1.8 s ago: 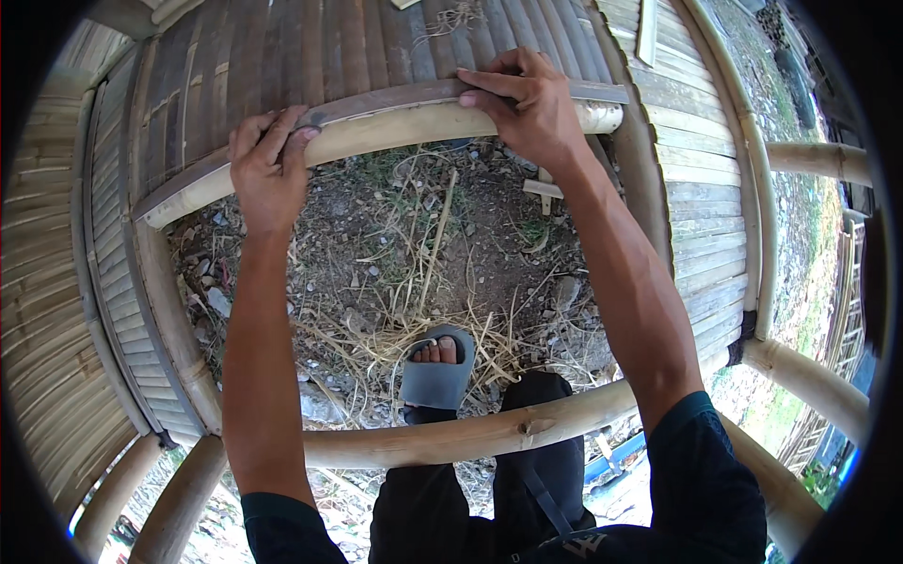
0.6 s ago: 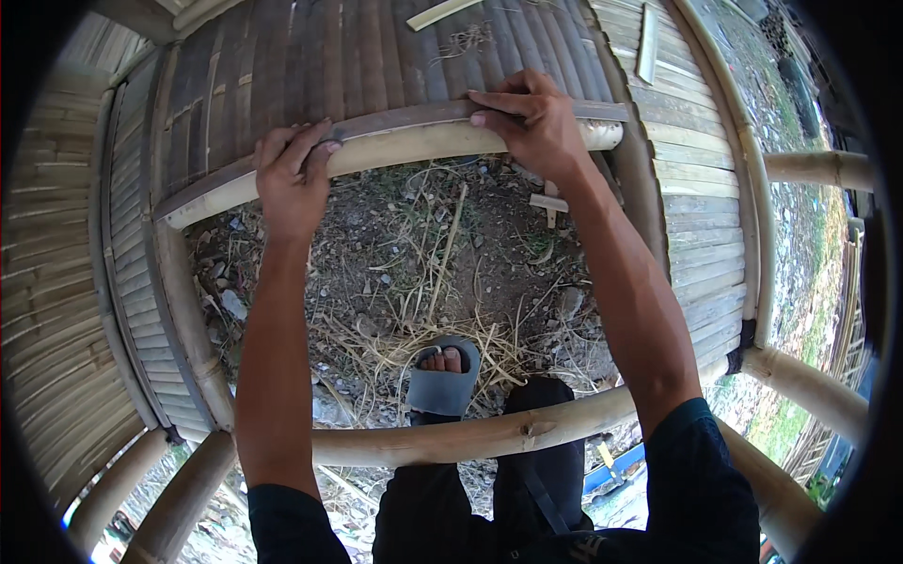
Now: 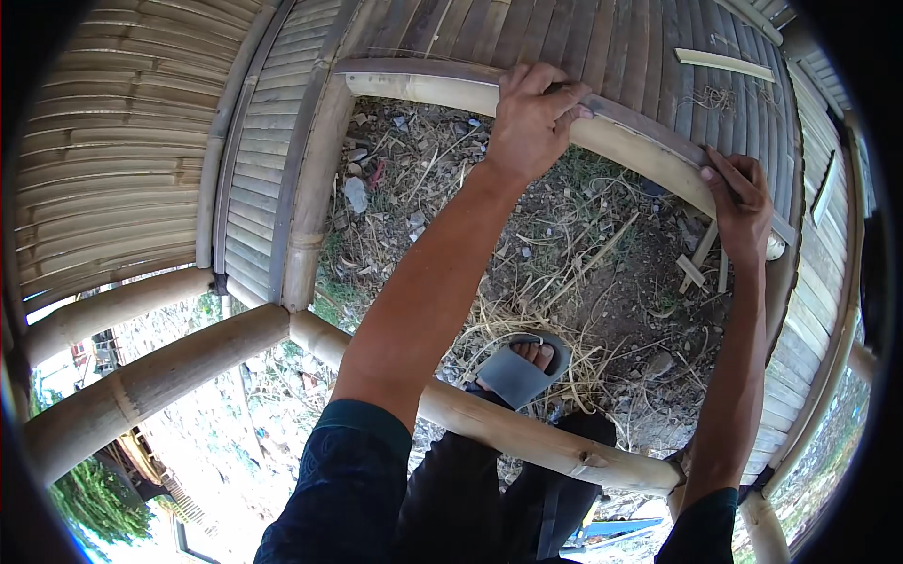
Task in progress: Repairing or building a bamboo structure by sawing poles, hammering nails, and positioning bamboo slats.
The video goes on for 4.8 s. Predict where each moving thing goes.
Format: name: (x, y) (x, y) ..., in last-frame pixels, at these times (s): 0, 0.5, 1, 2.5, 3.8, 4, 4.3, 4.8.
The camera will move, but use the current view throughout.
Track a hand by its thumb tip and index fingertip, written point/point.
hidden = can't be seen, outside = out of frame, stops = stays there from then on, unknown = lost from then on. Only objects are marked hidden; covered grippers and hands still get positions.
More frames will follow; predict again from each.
long dark bamboo slat: (607, 109) (601, 105) (615, 106) (640, 126) (604, 109) (611, 109) (615, 110) (602, 105)
left hand: (578, 103)/(588, 86) (582, 104)/(589, 85) (587, 101)/(595, 83) (559, 101)/(569, 78) (579, 107)/(585, 86) (586, 105)/(590, 85) (590, 107)/(596, 90) (585, 108)/(585, 82)

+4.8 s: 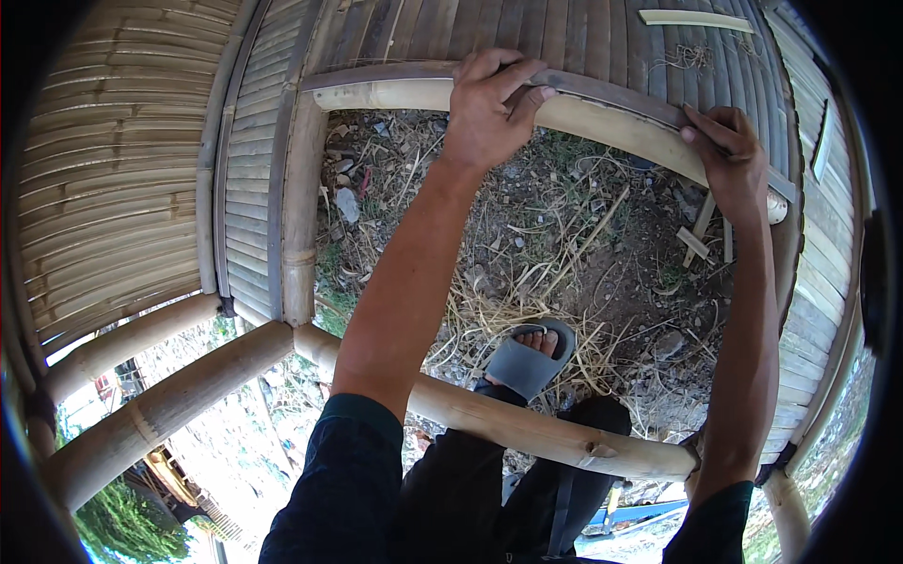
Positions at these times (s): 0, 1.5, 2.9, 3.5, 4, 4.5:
long dark bamboo slat: (566, 82) (598, 94) (607, 97) (622, 105) (552, 52) (600, 81)
hammer with yellow and black handle: hidden hidden hidden hidden (638, 513) (605, 502)
left hand: (548, 87)/(543, 61) (511, 82)/(513, 57) (523, 86)/(528, 61) (620, 107)/(630, 93) (614, 78)/(592, 56) (639, 101)/(627, 91)
right hand: (688, 125)/(688, 100) (660, 126)/(667, 98) (671, 131)/(676, 106) (662, 128)/(667, 102) (626, 511)/(615, 516) (606, 499)/(618, 496)

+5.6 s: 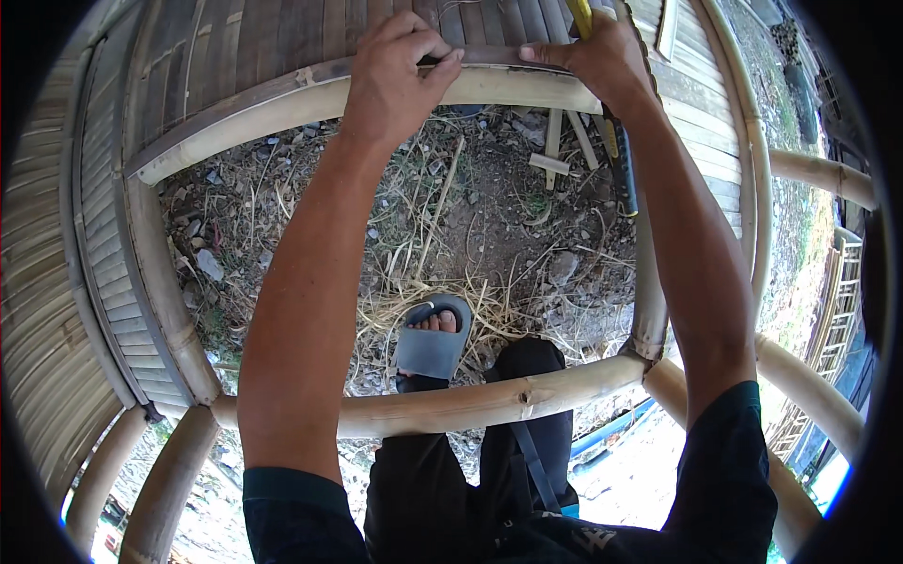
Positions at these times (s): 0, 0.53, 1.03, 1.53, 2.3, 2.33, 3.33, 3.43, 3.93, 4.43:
long dark bamboo slat: (388, 62) (418, 53) (414, 56) (424, 59) (413, 57) (413, 58) (379, 62) (380, 63) (368, 64) (368, 62)
small metal nail: hidden hidden hidden (492, 177) (326, 82) (314, 75) (343, 61) (341, 56) (346, 63) (347, 63)
left hand: (463, 52)/(448, 51) (635, 525)/(642, 513) (616, 540)/(599, 530) (475, 194)/(471, 166) (326, 81)/(331, 75) (318, 73)/(319, 66) (337, 55)/(343, 43) (334, 52)/(343, 37) (335, 59)/(343, 48) (332, 57)/(334, 48)
right hand: (549, 53)/(594, 37) (514, 55)/(567, 34) (513, 58)/(568, 36) (523, 56)/(576, 45) (520, 54)/(571, 35) (518, 54)/(571, 33) (525, 52)/(579, 33) (526, 54)/(580, 36) stops

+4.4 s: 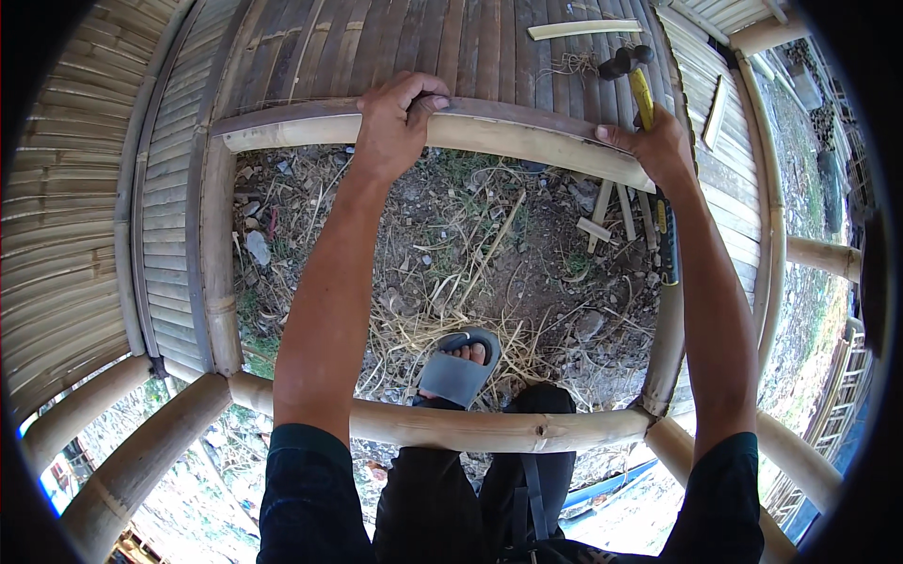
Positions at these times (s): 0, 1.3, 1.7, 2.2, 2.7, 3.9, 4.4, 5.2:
hammer with yellow and black handle: (655, 152) (534, 147) (541, 144) (553, 144) (589, 133) (577, 125) (577, 127) (552, 142)
left hand: (435, 93)/(440, 85) (432, 91)/(445, 87) (437, 88)/(447, 82) (434, 86)/(445, 81) (442, 92)/(452, 87) (450, 89)/(456, 83) (452, 93)/(460, 87) (445, 93)/(448, 88)
right hand: (597, 127)/(641, 124) (518, 143)/(494, 75) (530, 141)/(513, 67) (528, 136)/(506, 74) (518, 110)/(558, 29) (512, 109)/(549, 37) (521, 106)/(548, 37) (531, 123)/(515, 57)

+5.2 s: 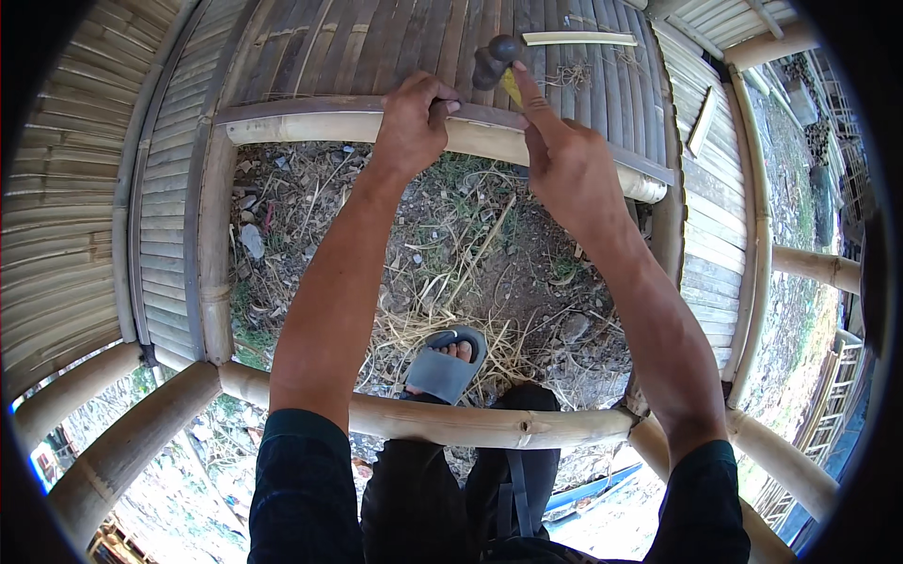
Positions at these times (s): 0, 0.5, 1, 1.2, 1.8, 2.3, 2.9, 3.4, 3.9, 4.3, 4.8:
hammer with yellow and black handle: (547, 147) (576, 147) (590, 153) (594, 155) (592, 149) (589, 147) (592, 152) (578, 160) (565, 136) (574, 125) (574, 77)
left hand: (448, 96)/(451, 91) (429, 110)/(441, 101) stops
right hand: (528, 128)/(517, 65) (553, 114)/(557, 70) (556, 134)/(568, 81) (563, 139)/(576, 89) (564, 129)/(579, 83) (553, 134)/(572, 83) (553, 139)/(571, 86) (547, 127)/(557, 75) (539, 119)/(544, 52) (523, 114)/(538, 52) (548, 56)/outside

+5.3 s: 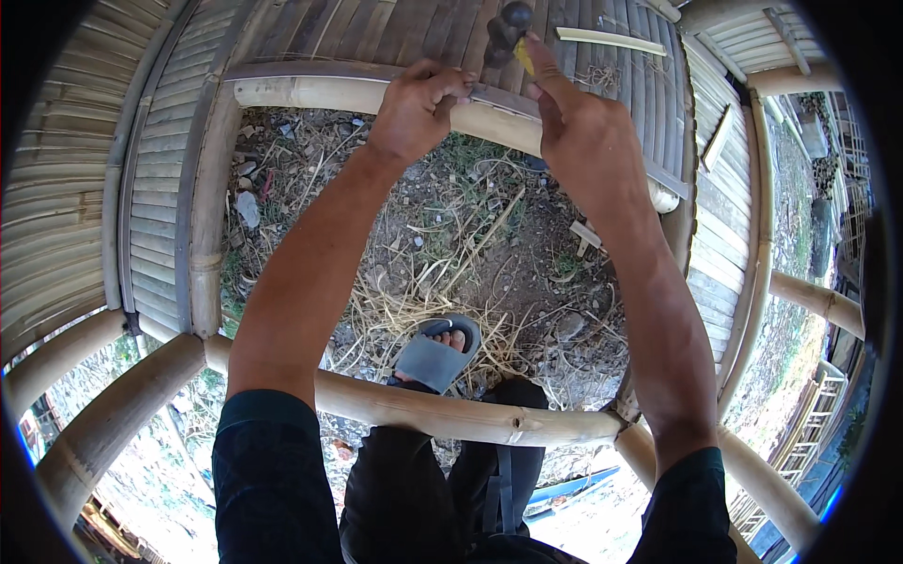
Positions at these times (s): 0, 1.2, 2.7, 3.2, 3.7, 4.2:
long dark bamboo slat: (484, 93) (475, 94) (541, 109) (513, 103) (485, 92) (602, 128)
hammer with yellow and black handle: (564, 121) (569, 132) (651, 188) (651, 195) (662, 192) (715, 283)
left hand: (448, 81)/(463, 81) (444, 88)/(457, 88) (563, 474)/(592, 451) (580, 510)/(582, 498) (532, 498)/(518, 492) (542, 256)/(517, 233)
right hand: (543, 92)/(531, 35) (539, 117)/(533, 44) (622, 154)/(639, 149) (626, 155)/(645, 152) (639, 160)/(659, 154) (732, 233)/(725, 240)

